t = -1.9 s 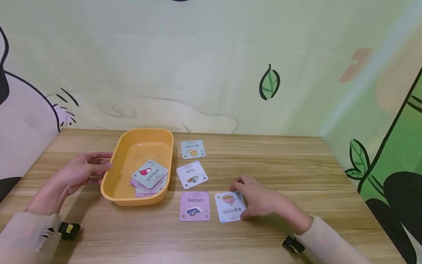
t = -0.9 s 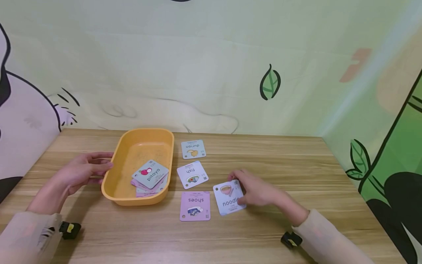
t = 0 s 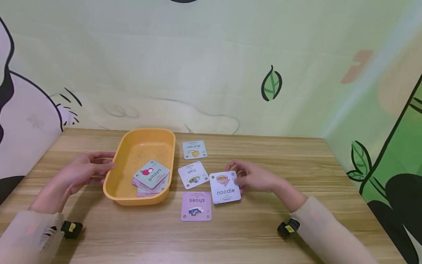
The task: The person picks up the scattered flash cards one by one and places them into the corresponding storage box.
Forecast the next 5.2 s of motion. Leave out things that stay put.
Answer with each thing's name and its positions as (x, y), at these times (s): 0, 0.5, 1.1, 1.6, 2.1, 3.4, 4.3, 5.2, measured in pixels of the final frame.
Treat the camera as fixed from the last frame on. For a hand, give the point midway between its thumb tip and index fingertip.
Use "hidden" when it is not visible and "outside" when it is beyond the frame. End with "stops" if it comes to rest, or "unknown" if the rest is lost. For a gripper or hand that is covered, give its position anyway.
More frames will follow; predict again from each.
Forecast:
noodle flash card: (225, 187) (216, 175) (195, 174) (182, 171) (170, 171) (151, 177) stops
right hand: (226, 174) (218, 164) (200, 162) (188, 160) (178, 159) (173, 160) (194, 185) (199, 198)

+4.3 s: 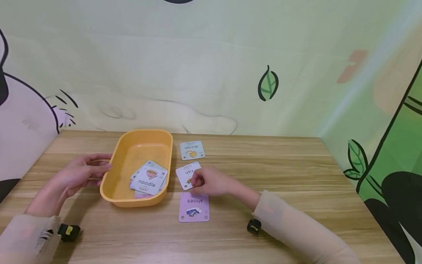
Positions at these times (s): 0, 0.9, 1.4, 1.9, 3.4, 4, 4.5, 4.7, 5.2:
pink shoes flash card: (194, 208) (196, 207) (196, 207) (197, 207) (175, 173) (163, 175) (155, 179) (151, 183) (151, 183)
right hand: (192, 185) (197, 198) (197, 197) (198, 192) (183, 162) (172, 162) (165, 165) (165, 165) (171, 161)

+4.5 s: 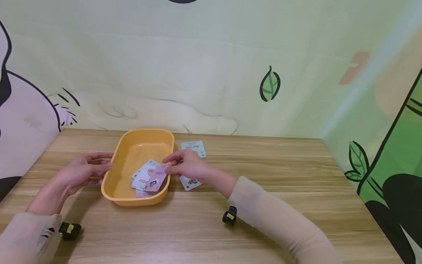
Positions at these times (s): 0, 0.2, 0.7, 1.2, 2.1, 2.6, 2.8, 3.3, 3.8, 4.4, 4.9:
fish flash card: (191, 182) (191, 182) (191, 182) (191, 182) (192, 176) (193, 176) (194, 176) (194, 176) (194, 177) (196, 170) (192, 158)
right hand: (166, 165) (166, 165) (172, 161) (184, 169) (194, 170) (196, 171) (196, 170) (196, 168) (199, 166) (201, 159) (198, 149)

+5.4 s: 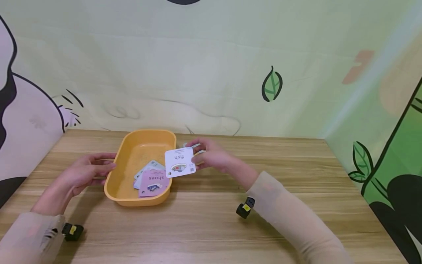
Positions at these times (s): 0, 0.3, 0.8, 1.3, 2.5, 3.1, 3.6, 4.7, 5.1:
fish flash card: (180, 162) (173, 165) (165, 172) (162, 176) (151, 182) stops
durian flash card: (195, 149) (195, 149) (195, 149) (195, 149) (195, 150) (196, 155) (204, 164) stops
right hand: (188, 153) (181, 155) (173, 158) (169, 164) (193, 155) (199, 163) (207, 167) (207, 160) (208, 158)

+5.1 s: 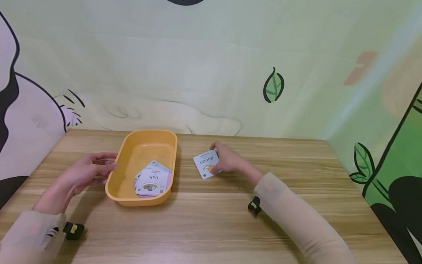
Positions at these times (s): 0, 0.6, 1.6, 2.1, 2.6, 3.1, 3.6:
durian flash card: (208, 164) (209, 165) (199, 154) (179, 159) (167, 171) (153, 182) (153, 182)
right hand: (209, 158) (213, 156) (205, 146) (187, 152) (169, 158) (173, 162) (189, 162)

